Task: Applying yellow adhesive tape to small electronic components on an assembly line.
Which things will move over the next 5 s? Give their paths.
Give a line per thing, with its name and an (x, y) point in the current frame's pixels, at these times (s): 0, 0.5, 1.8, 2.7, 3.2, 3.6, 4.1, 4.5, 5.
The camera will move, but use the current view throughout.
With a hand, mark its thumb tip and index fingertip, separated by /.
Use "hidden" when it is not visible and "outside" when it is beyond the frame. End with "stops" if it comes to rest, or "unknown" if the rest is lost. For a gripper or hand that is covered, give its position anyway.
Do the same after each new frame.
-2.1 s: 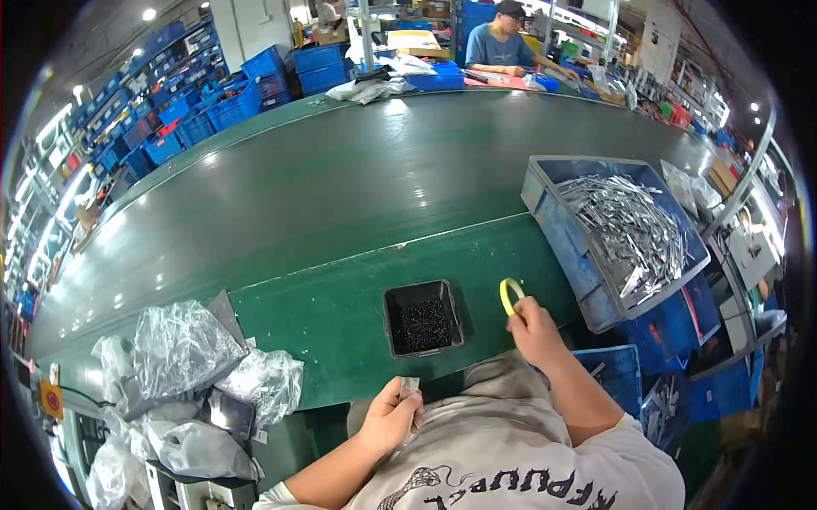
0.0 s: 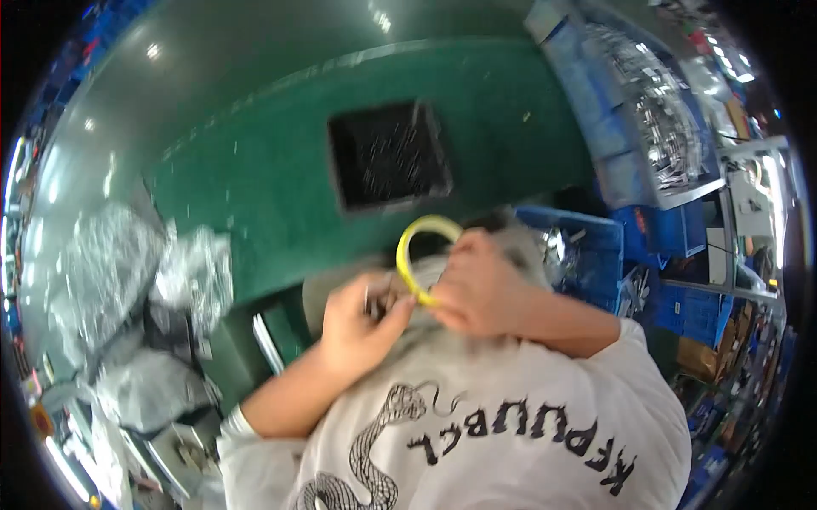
yellow tape roll: (431, 260) (409, 254) (410, 252) (407, 254) (408, 257) (404, 252) (409, 252) (409, 253) (412, 257)
flat silver metal strip: (374, 303) (352, 279) (348, 265) (348, 267) (355, 273) (353, 283) (355, 277) (356, 276) (359, 272)
left hand: (407, 300)/(400, 289) (383, 280)/(379, 281) (379, 271)/(382, 273) (372, 271)/(375, 269) (382, 274)/(376, 290) (379, 279)/(384, 275) (383, 277)/(384, 264) (388, 273)/(385, 270) (384, 271)/(387, 275)
right hand: (431, 309)/(443, 298) (402, 300)/(415, 290) (397, 296)/(413, 288) stops

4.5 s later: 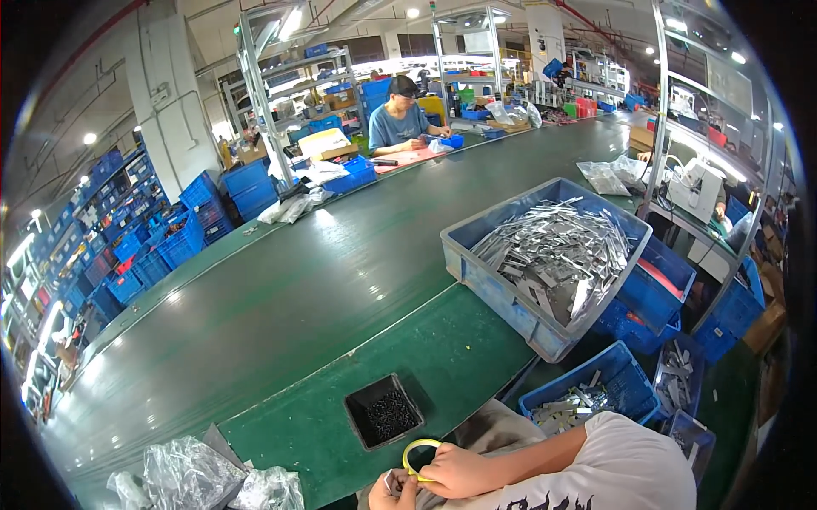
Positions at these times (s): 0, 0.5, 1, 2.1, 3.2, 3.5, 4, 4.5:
yellow tape roll: (424, 462) (428, 464) (437, 466) (441, 465) (443, 482) (440, 484) (444, 478) (445, 478)
flat silver metal strip: (389, 483) (392, 481) (400, 486) (410, 495) (410, 492) (410, 488) (411, 486) (418, 488)
left hand: (411, 477)/(408, 476) (409, 477)/(412, 479) (415, 480)/(416, 485) (421, 489)/(416, 478) (425, 498)/(422, 500) (425, 500)/(424, 499) (406, 475)/(417, 473) (418, 482)/(426, 488)
right hand: (423, 487)/(435, 481) (425, 490)/(436, 484) (438, 496)/(447, 489) (447, 495)/(452, 485) (446, 490)/(434, 484) (446, 492)/(439, 487) (440, 482)/(436, 478) (437, 482)/(435, 479)

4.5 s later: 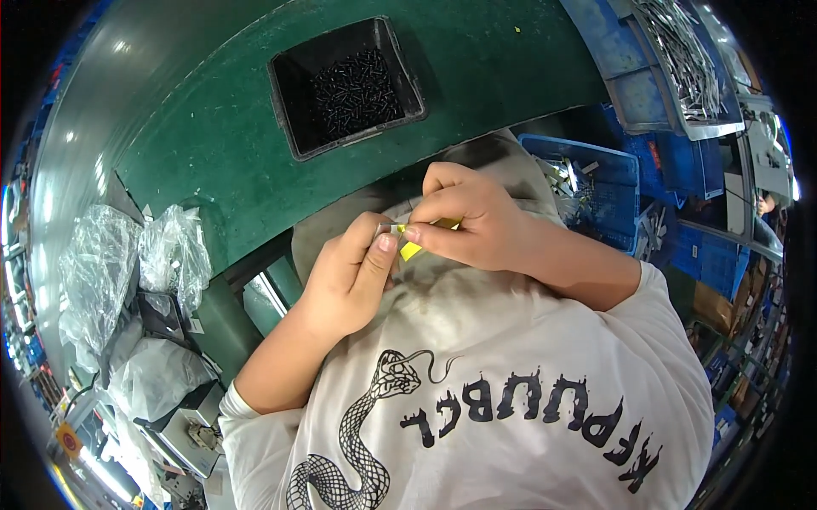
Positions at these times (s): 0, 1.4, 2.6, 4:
yellow tape roll: (430, 233) (435, 215) (427, 186) (430, 190)
flat silver metal strip: (383, 242) (376, 238) (360, 218) (355, 211)
left hand: (386, 233)/(395, 241) (393, 245)/(373, 215) (357, 211)/(364, 195) (355, 209)/(359, 200)
right hand: (416, 238)/(413, 231) (406, 227)/(407, 215) (429, 222)/(395, 195) (428, 225)/(396, 193)

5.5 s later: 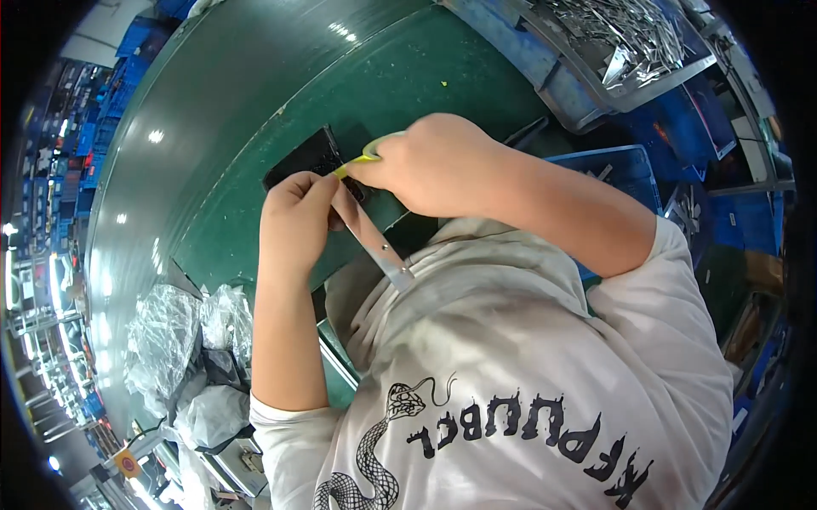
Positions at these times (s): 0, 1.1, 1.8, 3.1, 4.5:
yellow tape roll: (386, 148) (412, 142) stops
flat silver metal strip: (374, 238) (298, 221) (407, 285) hidden hidden
left hand: (331, 176)/(339, 198) (232, 190)/(245, 188) (407, 258)/(414, 248) (401, 283)/(399, 280) (405, 290)/(406, 271)
right hand: (397, 179)/(360, 174) (416, 182)/(386, 171) (431, 315)/(428, 304) (560, 71)/(575, 76) (423, 194)/(429, 183)

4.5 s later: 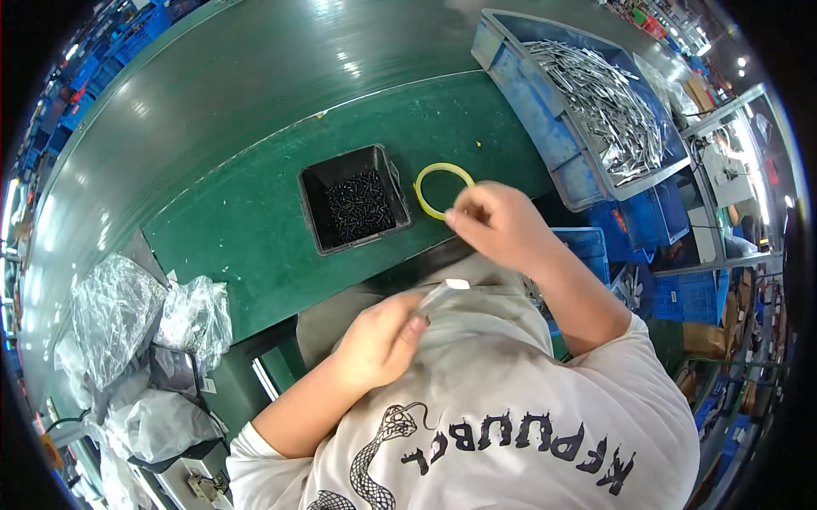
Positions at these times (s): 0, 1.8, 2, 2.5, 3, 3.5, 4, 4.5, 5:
yellow tape roll: (446, 191) (450, 273) (442, 280) (437, 286) (436, 280) (435, 274) (436, 272) (442, 269) (435, 273)
flat silver metal strip: (431, 298) (403, 293) (397, 297) (396, 306) (389, 337) (391, 329) (388, 319) (395, 313) (390, 300)
left hand: (421, 321)/(427, 303) (407, 293)/(414, 297) (410, 290)/(417, 296) (401, 298)/(406, 317) (386, 293)/(407, 328) (404, 308)/(412, 290) (399, 305)/(412, 299) (402, 296)/(408, 295) (413, 303)/(393, 280)
right hand: (449, 237)/(452, 229) (476, 299)/(477, 290) (469, 308)/(471, 295) (465, 317)/(463, 304) (454, 314)/(453, 300) (451, 306)/(453, 294) (448, 306)/(448, 294) (447, 300)/(448, 289) (439, 301)/(428, 283)

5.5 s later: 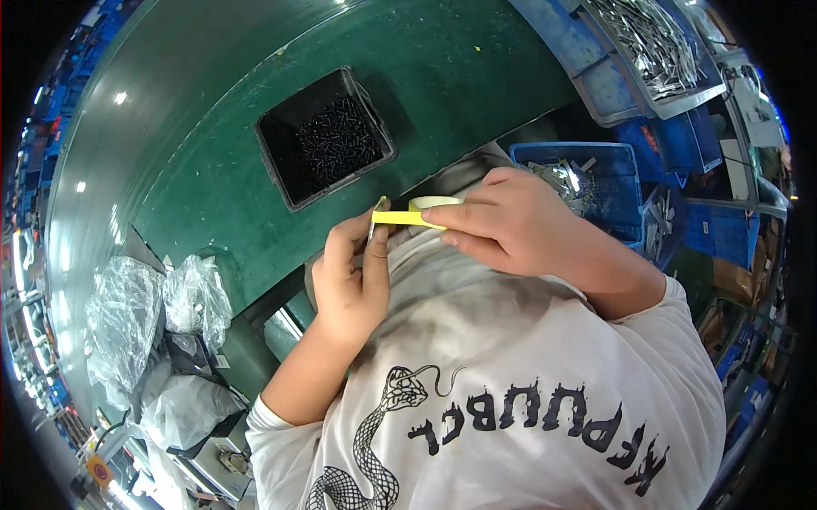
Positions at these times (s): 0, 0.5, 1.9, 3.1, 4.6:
yellow tape roll: (438, 210) (449, 200) (416, 82) (457, 101) (457, 101)
flat silver metal strip: (375, 232) (381, 251) (373, 183) (378, 273) hidden
left hand: (381, 231)/(374, 218) (379, 229)/(378, 221) (349, 100)/(350, 127) (363, 225)/(364, 230) (376, 231)/(365, 233)
right hand: (455, 238)/(432, 215) (459, 232)/(434, 211) (405, 111)/(392, 105) (413, 307)/(403, 286) (618, 71)/(626, 79)

